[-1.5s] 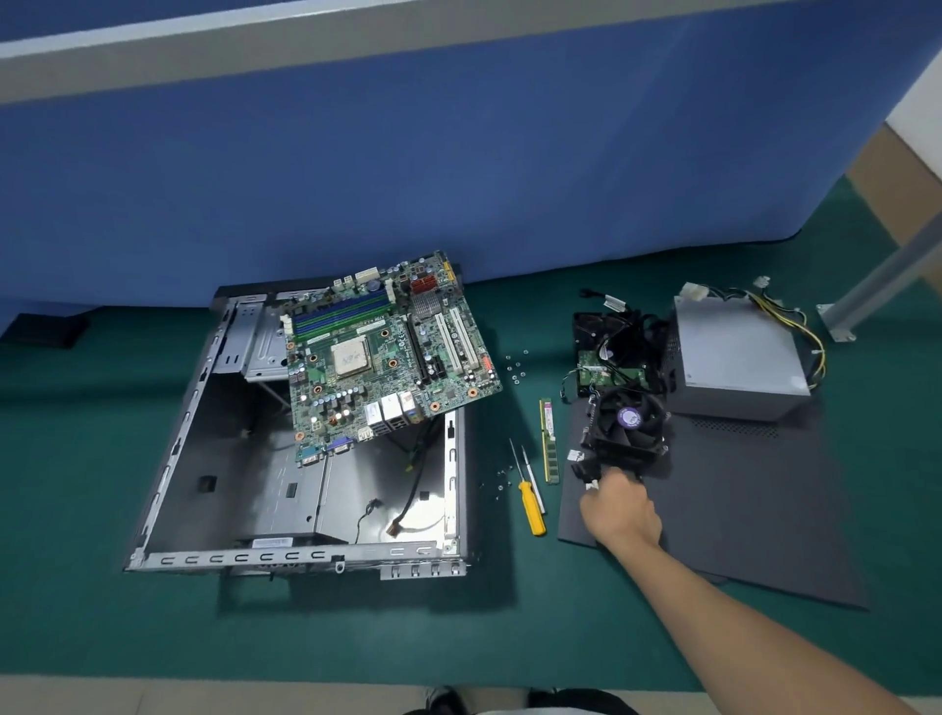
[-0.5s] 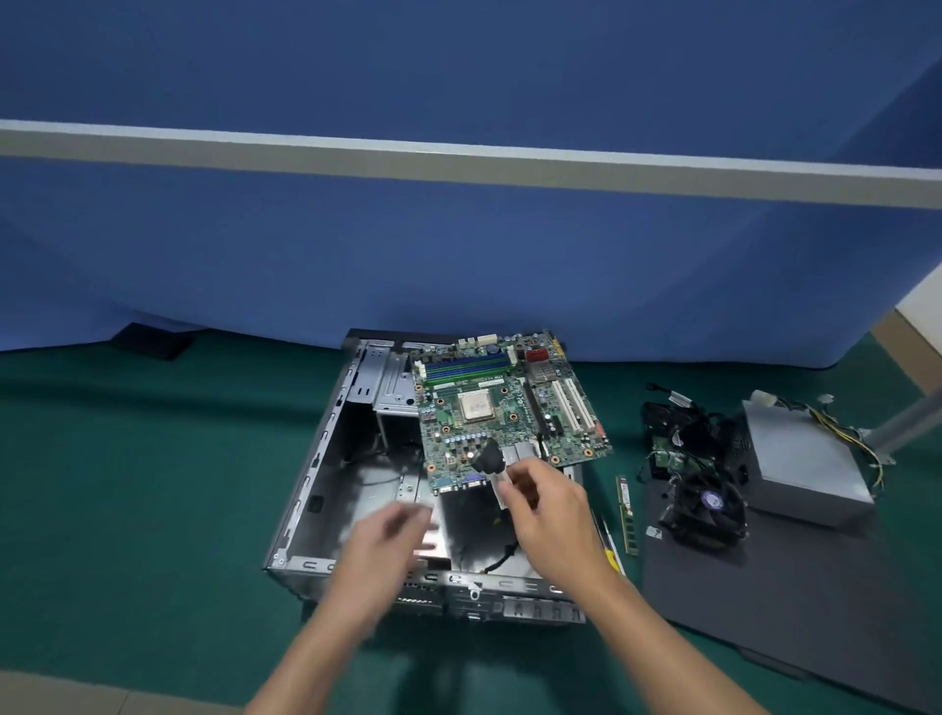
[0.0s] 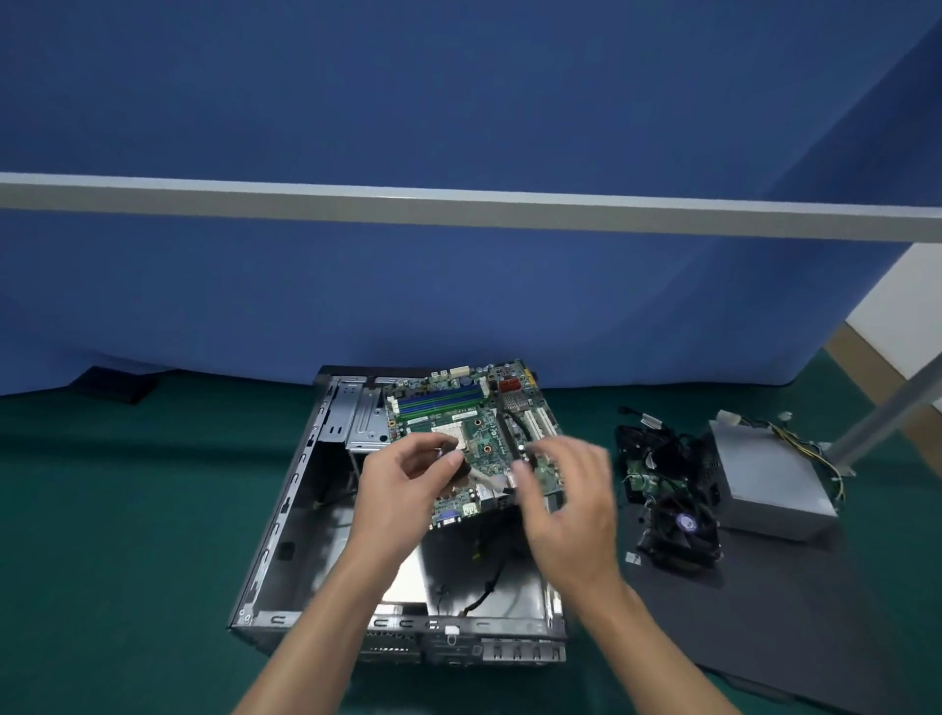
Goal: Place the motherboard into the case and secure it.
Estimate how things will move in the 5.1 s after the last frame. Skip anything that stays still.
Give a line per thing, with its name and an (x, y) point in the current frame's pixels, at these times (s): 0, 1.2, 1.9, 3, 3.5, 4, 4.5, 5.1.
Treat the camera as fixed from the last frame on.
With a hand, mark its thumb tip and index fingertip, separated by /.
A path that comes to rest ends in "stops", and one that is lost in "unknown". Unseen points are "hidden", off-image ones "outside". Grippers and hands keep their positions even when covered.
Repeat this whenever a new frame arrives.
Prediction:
short black adapter cable with white label: (481, 476) (491, 438) (478, 440) (478, 471) (453, 438) (450, 441) (447, 441) (460, 449)
left hand: (456, 458)/(459, 446) (469, 417)/(471, 406) (408, 513)/(418, 512) (405, 516)/(412, 515) stops
right hand: (517, 458)/(521, 443) (503, 368)/(495, 378) (438, 493)/(431, 486) (413, 420)/(411, 426) (426, 490)/(430, 493) (423, 494)/(428, 504) (424, 494)/(442, 505) (446, 489)/(446, 501)

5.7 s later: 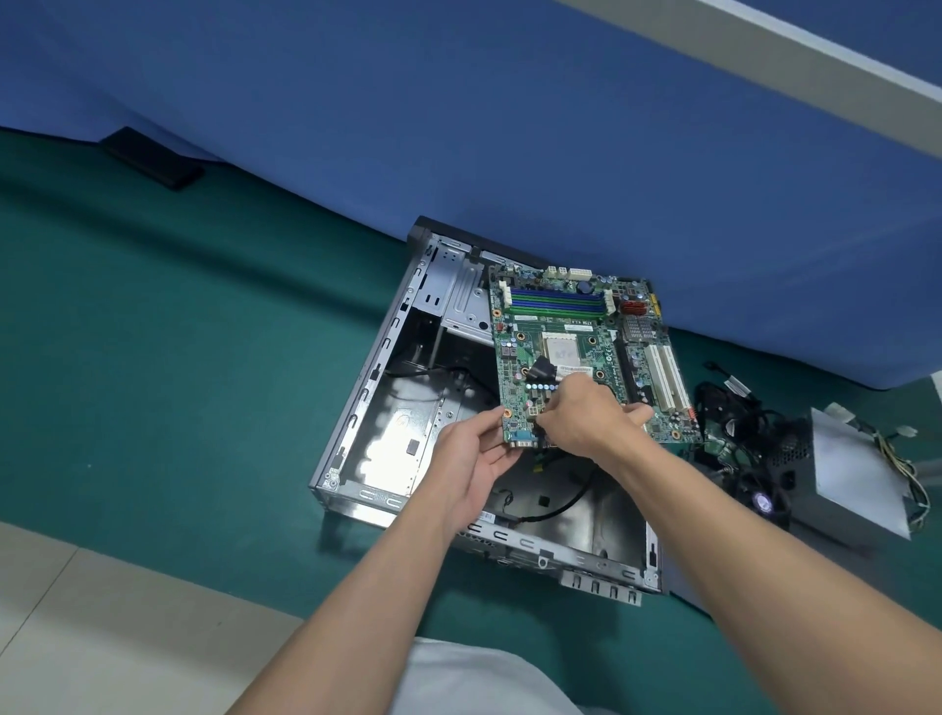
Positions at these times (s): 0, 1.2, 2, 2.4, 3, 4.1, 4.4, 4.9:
green motherboard: (587, 357) (587, 354) (595, 355) (607, 355) (678, 362) (748, 391) (746, 372) (721, 380)
bundle of black case cables: (574, 498) (574, 498) (574, 498) (574, 498) (589, 463) (591, 432) (539, 386) (560, 417)
left hand: (508, 414)/(514, 418) (503, 409)/(513, 413) (500, 412)/(506, 408) (496, 442)/(504, 405) (590, 484)/(583, 446) (597, 444)/(588, 449) (548, 386)/(531, 404) (559, 423)/(543, 428)
right hand: (553, 410)/(553, 419) (541, 408)/(555, 415) (592, 438)/(583, 392) (595, 426)/(601, 392) (681, 436)/(682, 392) (763, 458)/(759, 418) (763, 438)/(763, 397) (726, 447)/(725, 404)

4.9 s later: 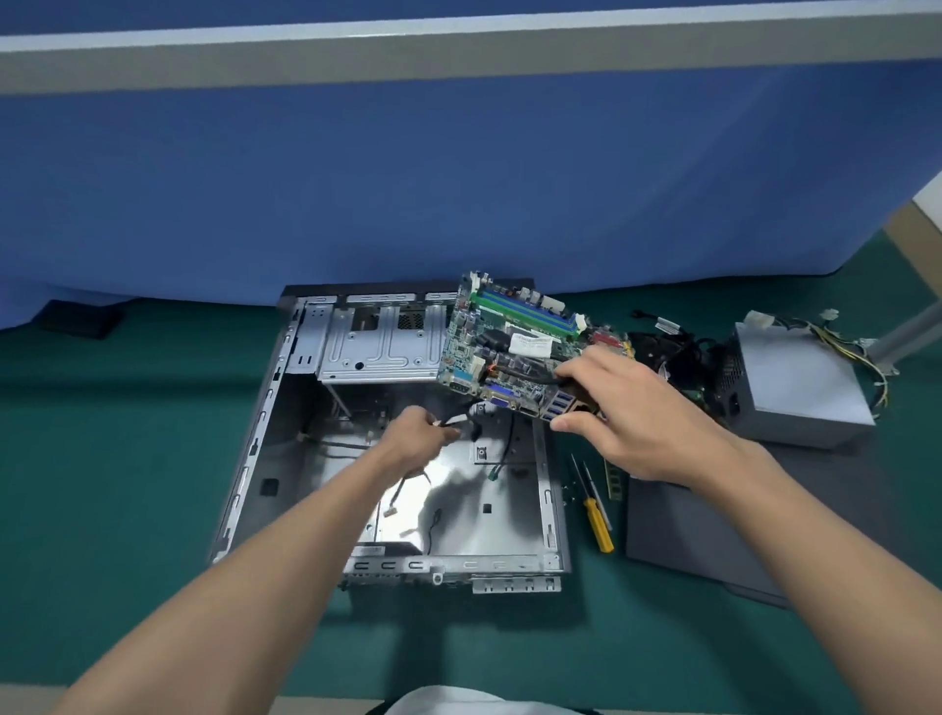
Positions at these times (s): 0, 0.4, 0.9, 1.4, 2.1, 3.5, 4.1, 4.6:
green motherboard: (530, 351) (586, 347) (583, 337) (519, 359) (320, 509) (420, 433) (425, 442) (425, 442)
bundle of black case cables: (449, 427) (496, 438) (498, 450) (389, 396) (373, 361) (407, 365) (385, 391) (334, 407)
left hand: (456, 432)/(445, 442) (496, 448)/(488, 455) (492, 454)/(482, 452) (394, 386)/(391, 399) (375, 349)/(357, 362) (404, 372)/(379, 383) (379, 427)/(371, 411) (301, 397)/(316, 406)
right hand: (547, 414)/(550, 370) (589, 418)/(597, 379) (587, 413)/(593, 381) (551, 429)/(546, 382) (393, 540)/(398, 480) (422, 481)/(427, 454) (460, 531)/(465, 535) (406, 503)/(378, 497)

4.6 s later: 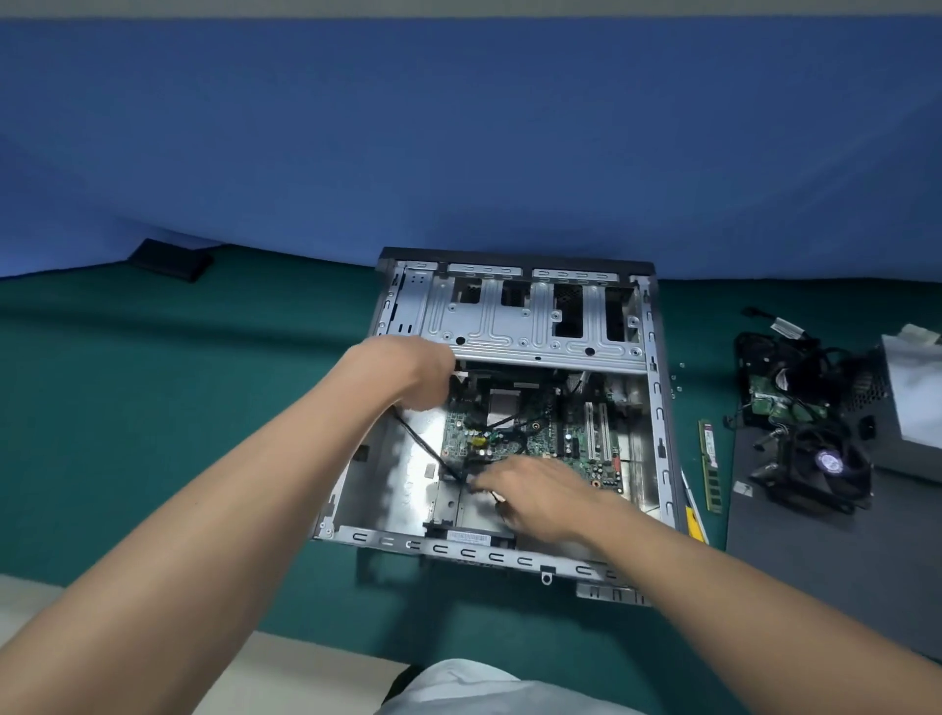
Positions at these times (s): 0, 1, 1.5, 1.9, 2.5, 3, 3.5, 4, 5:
green motherboard: (531, 429) (540, 430) (531, 444) (529, 458) stops
bundle of black case cables: (446, 386) (418, 392) (514, 339) (517, 345) (512, 358) (532, 443) (554, 474) (559, 471) (525, 473)
left hand: (413, 373)/(422, 382) (363, 369)/(436, 356) (463, 333)/(491, 320) (466, 331)/(497, 328) (468, 355)/(490, 349) (474, 469)/(475, 468) (504, 533)/(503, 520) (506, 519)/(497, 504) (447, 472)/(437, 468)
right hand: (501, 490)/(471, 480) (549, 471)/(529, 445) (521, 485)/(512, 469) (530, 515)/(524, 514) (521, 542)/(531, 548) (528, 524)/(506, 531) (556, 547)/(525, 556) (544, 550)/(547, 557) (520, 511)/(524, 521)

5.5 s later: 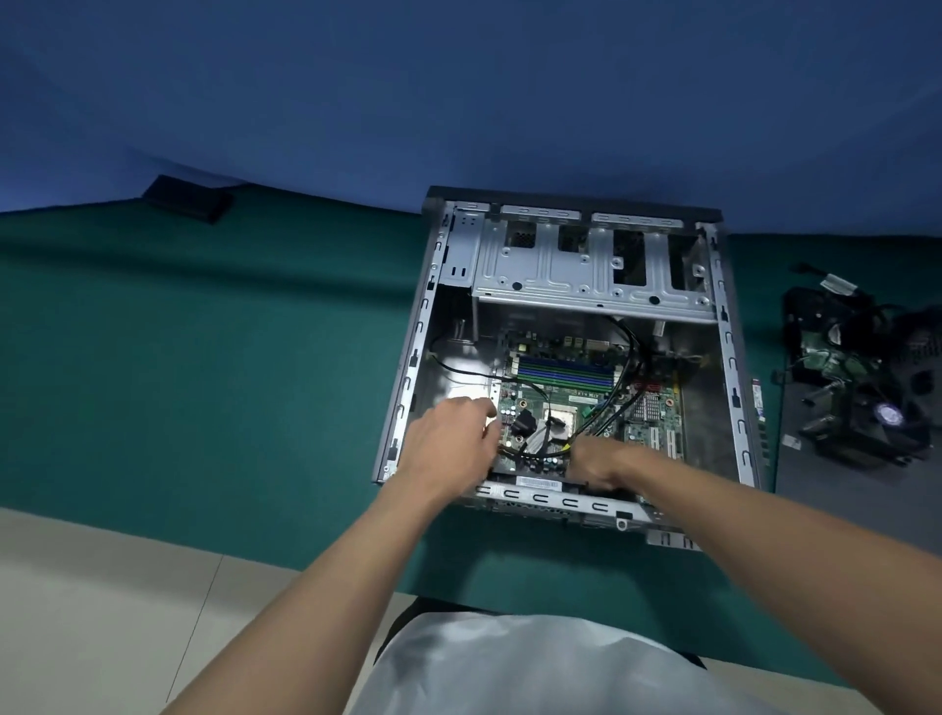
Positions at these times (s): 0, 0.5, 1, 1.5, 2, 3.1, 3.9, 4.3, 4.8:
left hand: (496, 414)/(491, 412) (444, 355)/(433, 282) (446, 357)/(438, 294) (438, 356)/(438, 300) (458, 377)/(456, 348) (485, 411)/(480, 414) (485, 417)/(481, 425) (462, 396)/(461, 351) (452, 378)/(438, 317)
right hand: (572, 470)/(578, 482) (507, 350)/(526, 352) (522, 349)/(538, 381) (544, 349)/(552, 350) (609, 481)/(612, 484) (580, 462)/(571, 451) (587, 482)/(575, 471) (549, 384)/(549, 386) (510, 349)/(533, 362)

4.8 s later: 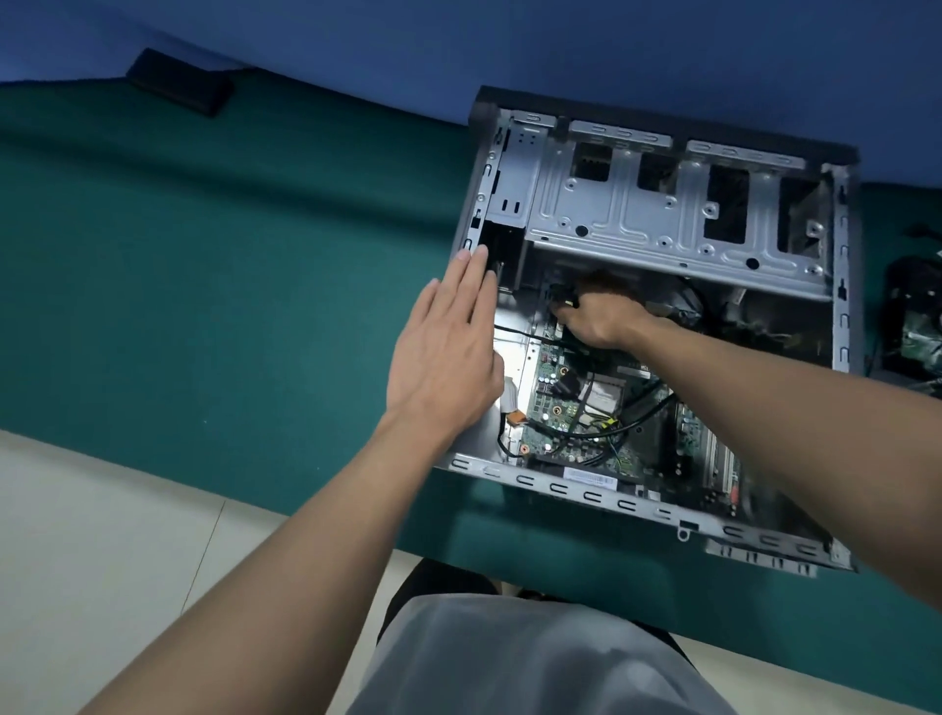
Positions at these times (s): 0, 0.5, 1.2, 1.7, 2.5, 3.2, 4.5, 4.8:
short black adapter cable with white label: (595, 400) (595, 400) (595, 400) (595, 400) (595, 400) (595, 400) (592, 404) (622, 413)
bundle of black case cables: (634, 413) (634, 413) (634, 413) (634, 413) (634, 413) (682, 380) (731, 370) (731, 370)
left hand: (492, 339)/(481, 262) (495, 338)/(481, 262) (493, 344)/(480, 267) (493, 342)/(481, 273) (495, 364)/(500, 334) (556, 456)/(543, 459) (507, 327)/(494, 329) (571, 336)/(571, 322)
right hand: (556, 303)/(578, 318) (552, 303)/(575, 316) (584, 301)/(586, 308) (582, 317)/(584, 303) (609, 337)/(618, 326) (695, 417)/(687, 419) (594, 403)/(597, 417) (626, 425)/(614, 414)

